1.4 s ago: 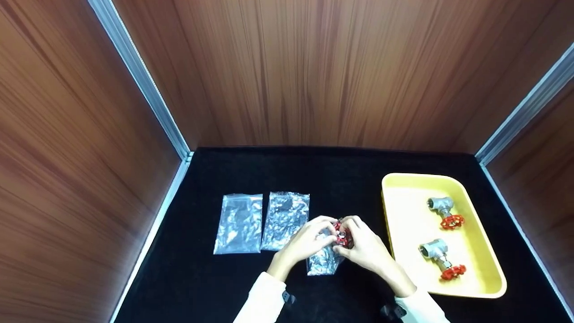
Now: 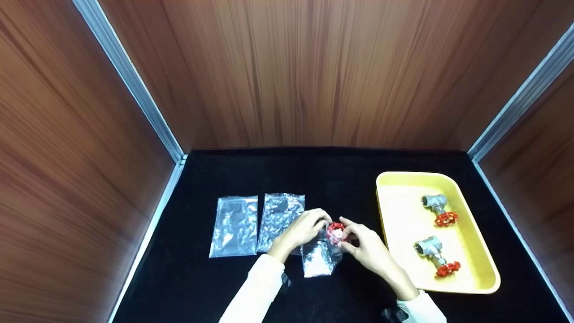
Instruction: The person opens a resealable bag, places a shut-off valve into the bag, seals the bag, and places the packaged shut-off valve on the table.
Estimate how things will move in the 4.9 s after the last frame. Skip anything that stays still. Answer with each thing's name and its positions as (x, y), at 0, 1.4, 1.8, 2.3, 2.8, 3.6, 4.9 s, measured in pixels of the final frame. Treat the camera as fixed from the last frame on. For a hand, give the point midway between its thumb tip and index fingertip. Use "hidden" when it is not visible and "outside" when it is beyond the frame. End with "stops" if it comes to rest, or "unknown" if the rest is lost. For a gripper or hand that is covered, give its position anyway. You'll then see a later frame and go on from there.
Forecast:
clear resealable plastic bag: (322, 249) (327, 249) (328, 247) (328, 242) (328, 236) (329, 227) (332, 229)
left hand: (333, 219) (323, 217) (319, 215) (316, 213) (314, 208) (313, 213) (317, 214)
right hand: (346, 238) (360, 227) (357, 219) (356, 212) (356, 207) (358, 215) (362, 211)

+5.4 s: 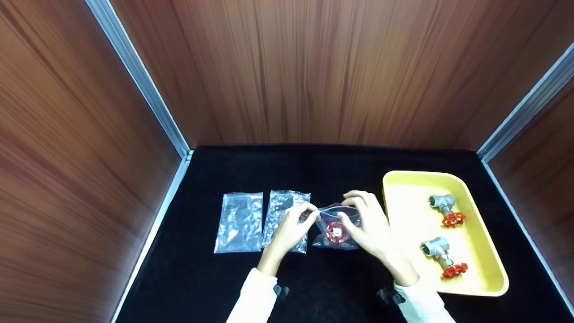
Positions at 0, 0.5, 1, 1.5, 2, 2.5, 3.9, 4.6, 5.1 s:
right hand: (347, 207) (330, 208) (330, 211) (331, 210) (333, 210) (339, 210) (349, 212) (356, 213) (359, 211)

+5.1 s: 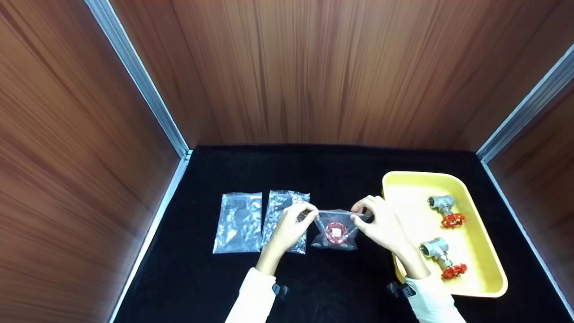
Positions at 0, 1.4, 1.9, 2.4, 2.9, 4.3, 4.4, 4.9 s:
left hand: (322, 211) (321, 210) (321, 210) (321, 210) (321, 210) (332, 227) (333, 227) (335, 222)
right hand: (359, 212) (370, 214) (370, 212) (368, 210) (351, 227) (347, 228) (347, 228) (348, 223)

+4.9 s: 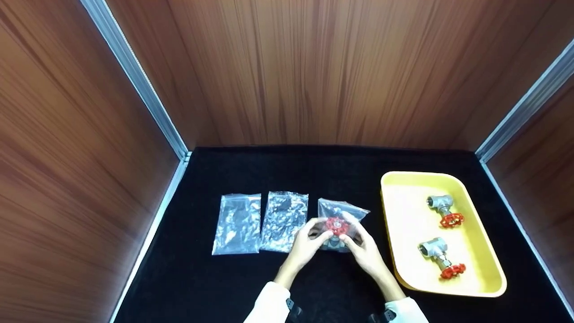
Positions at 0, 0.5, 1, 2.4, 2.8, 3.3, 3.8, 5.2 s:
left hand: (334, 223) (336, 219) (339, 217) (339, 216) (336, 216) (321, 211) (304, 207) (276, 211)
right hand: (347, 223) (350, 218) (355, 213) (356, 214) (357, 214) (362, 211) (346, 216) (313, 220)

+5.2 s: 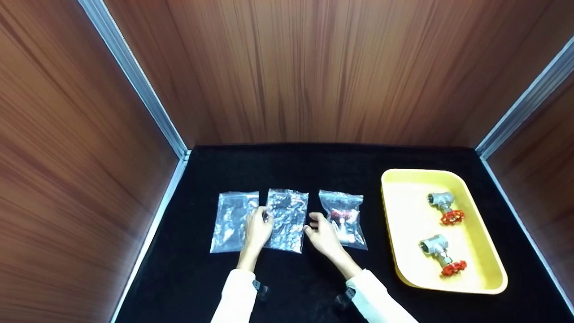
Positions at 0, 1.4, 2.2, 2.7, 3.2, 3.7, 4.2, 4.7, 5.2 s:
clear resealable plastic bag: (285, 221) (292, 230) (301, 227) (311, 228) (315, 230) stops
left hand: (274, 209) (278, 208) (288, 202) (299, 205) (304, 204) (301, 203) (312, 207) (321, 208) (324, 210)
right hand: (312, 217) (316, 213) (323, 213) (334, 211) (338, 214) (342, 216) (336, 220) (330, 227) (329, 230)

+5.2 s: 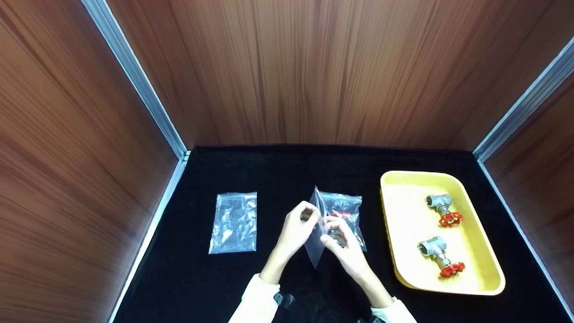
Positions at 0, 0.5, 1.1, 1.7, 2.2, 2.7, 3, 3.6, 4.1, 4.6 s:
left hand: (323, 211) (327, 215) (329, 222) (314, 219) (305, 215) (307, 213) (313, 213) (318, 224) stops
right hand: (328, 230) (331, 224) (334, 221) (339, 221) (346, 221) (346, 221) (343, 220) (340, 219) (342, 217) (351, 212)

